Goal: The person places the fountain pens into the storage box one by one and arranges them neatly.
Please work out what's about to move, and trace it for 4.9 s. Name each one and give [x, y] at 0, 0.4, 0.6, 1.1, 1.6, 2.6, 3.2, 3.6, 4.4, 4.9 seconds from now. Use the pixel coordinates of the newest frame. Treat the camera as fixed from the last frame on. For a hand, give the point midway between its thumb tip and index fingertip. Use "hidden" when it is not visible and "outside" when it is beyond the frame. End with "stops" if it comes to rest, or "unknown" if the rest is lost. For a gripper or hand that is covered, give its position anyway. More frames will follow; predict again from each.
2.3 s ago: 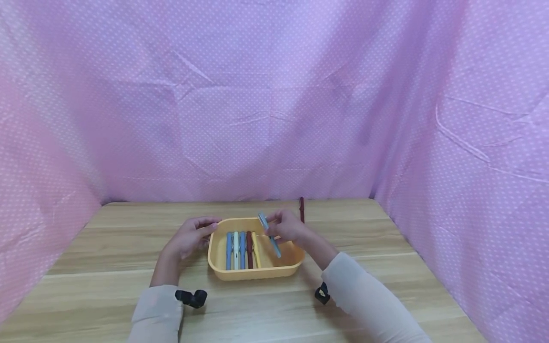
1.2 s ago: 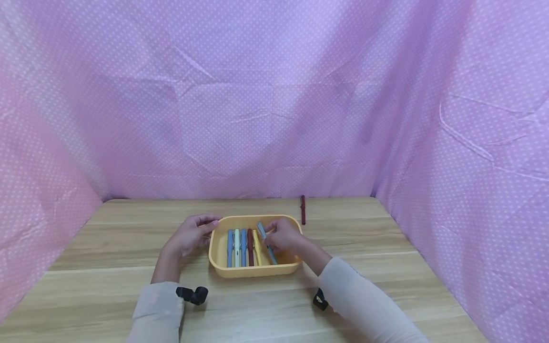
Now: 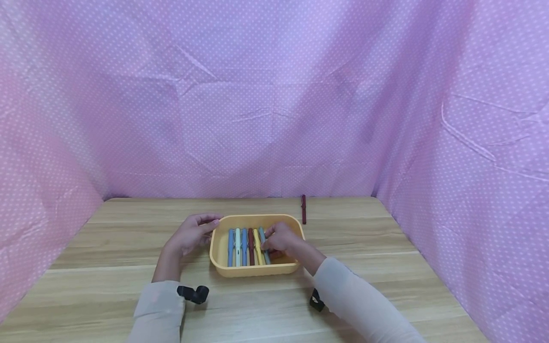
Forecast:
right hand: [260, 247] [259, 246] [260, 246] [261, 243] [261, 230] [281, 196] [299, 192] [302, 198] [302, 211] [301, 212]

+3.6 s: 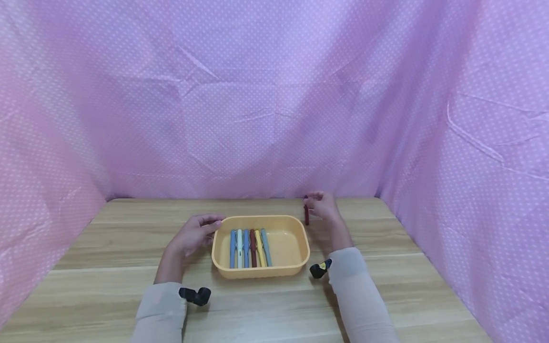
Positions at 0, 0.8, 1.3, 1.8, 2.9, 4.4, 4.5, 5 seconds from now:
right hand: [305, 199] [304, 212] [304, 213] [306, 214] [309, 213] [311, 210] [310, 210] [304, 214]

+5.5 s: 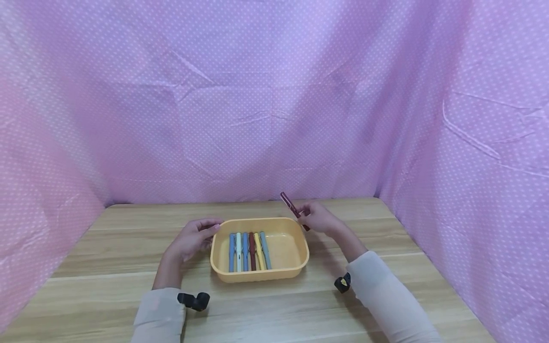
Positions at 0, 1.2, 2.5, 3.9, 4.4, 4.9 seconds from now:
dark red fountain pen: [295, 212] [280, 223] [273, 242] [270, 247] stops
right hand: [295, 219] [280, 234] [269, 254] stops

